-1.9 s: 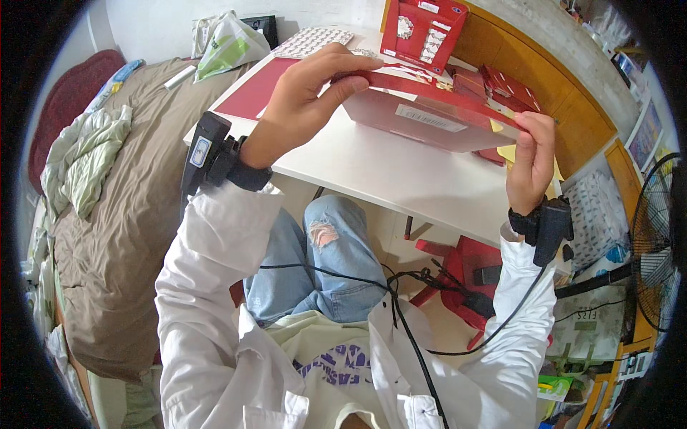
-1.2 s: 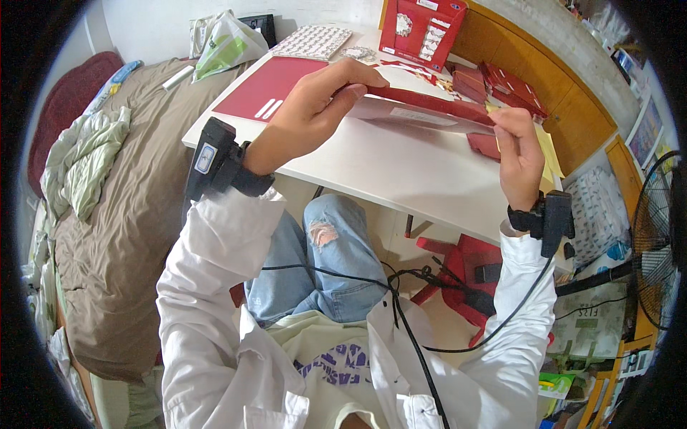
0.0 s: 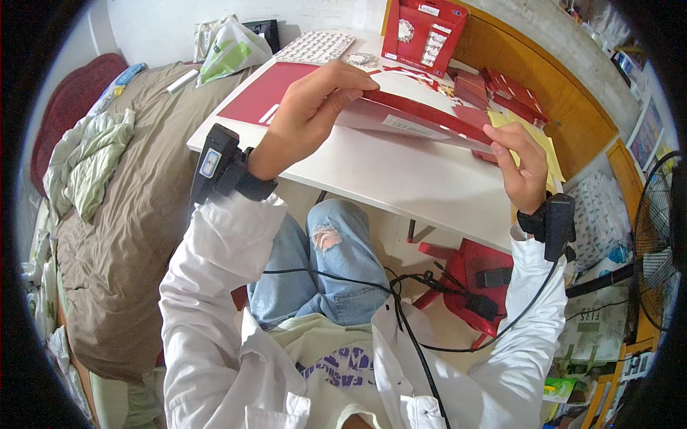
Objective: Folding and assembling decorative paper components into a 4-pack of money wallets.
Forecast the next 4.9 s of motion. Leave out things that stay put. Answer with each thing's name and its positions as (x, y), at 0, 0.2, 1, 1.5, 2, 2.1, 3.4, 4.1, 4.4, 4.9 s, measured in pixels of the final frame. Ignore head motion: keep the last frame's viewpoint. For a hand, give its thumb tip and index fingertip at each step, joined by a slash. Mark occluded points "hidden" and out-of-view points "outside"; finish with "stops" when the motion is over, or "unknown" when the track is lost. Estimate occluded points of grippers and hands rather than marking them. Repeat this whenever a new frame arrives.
red money wallet box: (410, 117) (411, 116) (413, 119) (407, 128) (405, 136) (404, 133) (341, 67) (325, 62) (321, 69) (353, 76)
yellow sticker sheet: (531, 137) (531, 137) (531, 137) (531, 137) (531, 137) (531, 137) (518, 137) (404, 154) (393, 155) (398, 159)
left hand: (351, 91)/(367, 87) (354, 91)/(368, 87) (353, 119)/(368, 106) (353, 139)/(385, 125) (354, 150)/(376, 137) (350, 147)/(368, 134) (300, 88)/(315, 67) (274, 78)/(288, 60) (277, 86)/(288, 69) (299, 94)/(315, 74)
right hand: (495, 146)/(485, 131) (492, 147)/(484, 134) (490, 145)/(486, 131) (475, 154)/(479, 145) (468, 172)/(471, 153) (479, 161)/(485, 137) (506, 160)/(510, 157) (376, 210)/(373, 191) (434, 179)/(435, 167) (442, 188)/(441, 173)

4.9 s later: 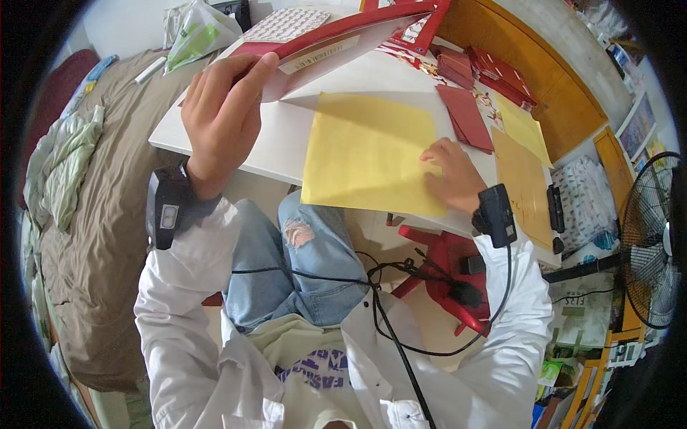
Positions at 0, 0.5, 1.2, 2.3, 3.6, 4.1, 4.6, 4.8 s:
red money wallet box: (320, 54) (328, 57) (344, 64) (341, 76) (347, 82) (347, 84) (345, 82) (345, 74)
left hand: (257, 78)/(273, 54) (265, 90)/(284, 66) (272, 103)/(297, 75) (275, 111)/(296, 86) (282, 110)/(305, 88) (288, 115)/(310, 91) (289, 114)/(313, 89) (289, 108)/(312, 86)
right hand: (425, 176)/(424, 159) (397, 155)/(398, 148) (398, 154)/(398, 148) (427, 147)/(424, 138) (427, 145)/(429, 140) (430, 147)/(430, 141) (433, 156)/(432, 141) (435, 153)/(437, 138)

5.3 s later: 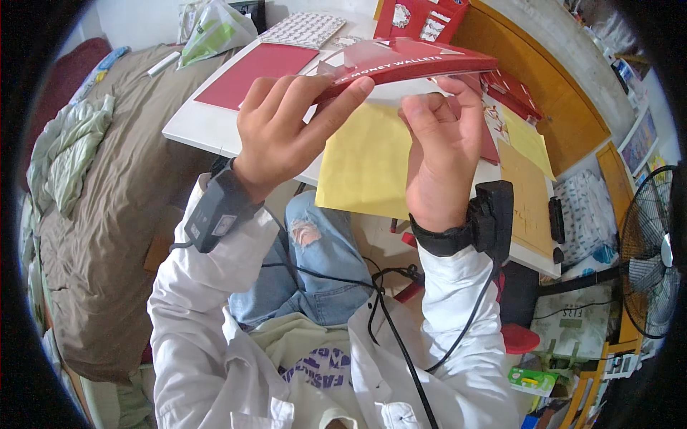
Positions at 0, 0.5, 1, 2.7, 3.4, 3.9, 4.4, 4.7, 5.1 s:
red money wallet box: (391, 60) (389, 56) (391, 59) (379, 78) (383, 84) stops
left hand: (329, 112)/(369, 81) (327, 113)/(368, 80) (329, 115)/(370, 82) (327, 112)/(369, 82) (333, 110)/(377, 82) (337, 99)/(378, 75) (326, 87)/(378, 67) (334, 92)/(384, 72) (327, 86)/(381, 67)
right hand: (410, 102)/(439, 81) (405, 81)/(435, 75) (409, 81)/(432, 75) (397, 96)/(416, 73) (411, 98)/(419, 76) (416, 92)/(414, 66) (423, 86)/(415, 63) (437, 89)/(423, 64) (438, 85)/(427, 62)

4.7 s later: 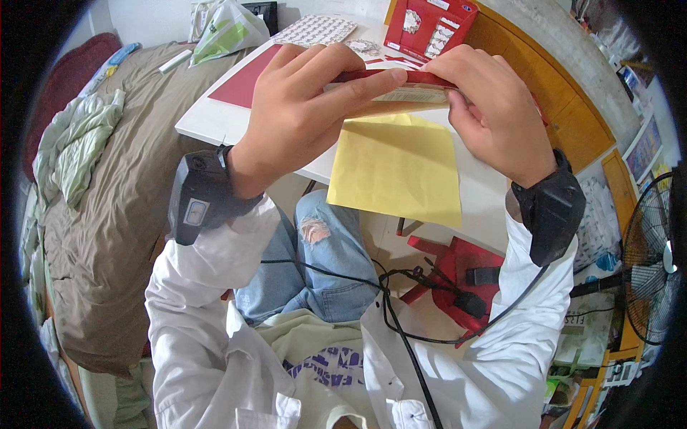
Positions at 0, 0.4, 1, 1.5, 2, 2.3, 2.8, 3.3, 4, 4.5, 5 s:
red money wallet box: (397, 93) (398, 92) (392, 83) (389, 93) (367, 75) (384, 81) (378, 106) (363, 133) (361, 160) (366, 162) (366, 160)
yellow sticker sheet: (396, 166) (396, 166) (396, 166) (396, 166) (405, 172) (628, 114) (554, 132) (532, 147) stops
left hand: (352, 93)/(401, 76) (347, 88)/(398, 72) (356, 91)/(408, 76) (334, 96)/(379, 79) (292, 94)/(335, 69) (308, 103)/(339, 85) (330, 149)/(354, 136) (330, 194)/(347, 175) (351, 164)/(371, 144) (357, 165)/(375, 142) (372, 163)/(384, 137)
right hand: (449, 94)/(436, 70) (450, 90)/(440, 68) (415, 91)/(435, 72) (435, 127)/(426, 87) (445, 220)/(440, 197) (651, 171)/(654, 161) (556, 161)/(554, 151) (478, 159)/(477, 144) (384, 174)/(388, 146) (377, 179)/(386, 150) (383, 175)/(388, 136)

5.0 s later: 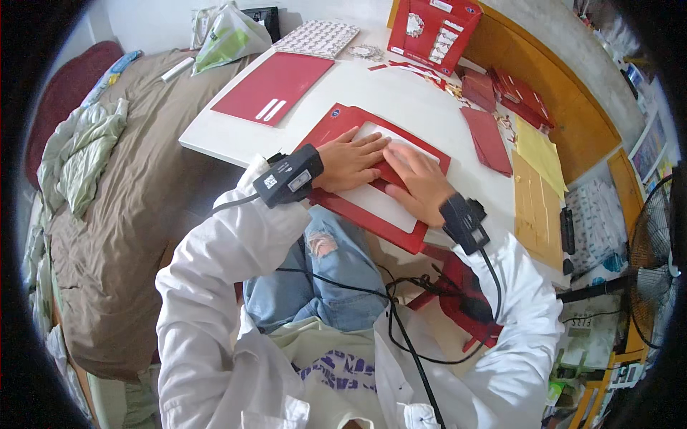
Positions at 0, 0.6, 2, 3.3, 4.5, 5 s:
red money wallet box: (372, 174) (422, 115) (434, 133) stops
bow-patterned paper sheet: (317, 38) (317, 38) (326, 36) (328, 36) outside (420, 102)
bow-patterned paper sheet: hidden hidden hidden hidden (444, 4) (417, 106)
left hand: (378, 176)/(390, 148) (294, 125)/(295, 102) (334, 60)/(324, 60) (330, 54)/(326, 51) (363, 38)/(417, 20) (355, 154)/(393, 120)
right hand: (389, 188)/(394, 149) (408, 131)/(425, 116) (491, 184)/(491, 160) (487, 214)/(491, 182) (483, 48)/(474, 39) (411, 129)/(420, 111)

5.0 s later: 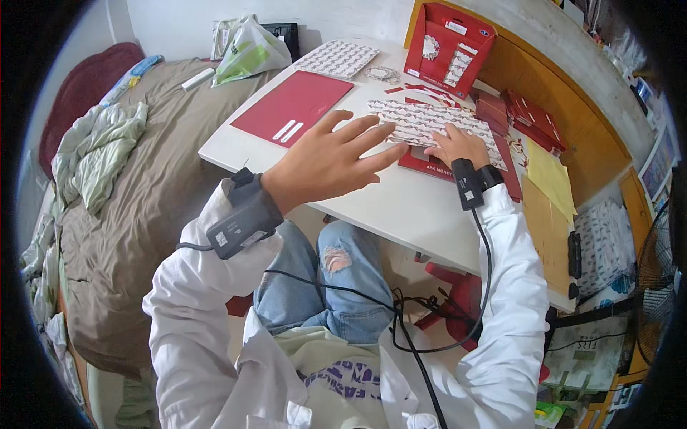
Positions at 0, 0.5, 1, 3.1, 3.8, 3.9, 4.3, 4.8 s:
bow-patterned paper sheet: (435, 127) (444, 88) (401, 172) (395, 215) (404, 221) (401, 222) (406, 210) (403, 210)
left hand: (370, 179)/(407, 148) (357, 162)/(376, 115) (384, 129)/(400, 22) (380, 216)/(397, 159) (373, 219)/(404, 195) (375, 235)/(398, 203) (397, 233)/(404, 197) (392, 222)/(402, 189)
right hand: (425, 153)/(434, 135) (464, 116)/(470, 112) (462, 175)/(459, 157) (413, 221)/(411, 166) (429, 218)/(431, 218) (421, 231)/(423, 224) (401, 233)/(414, 197) (403, 232)/(409, 200)

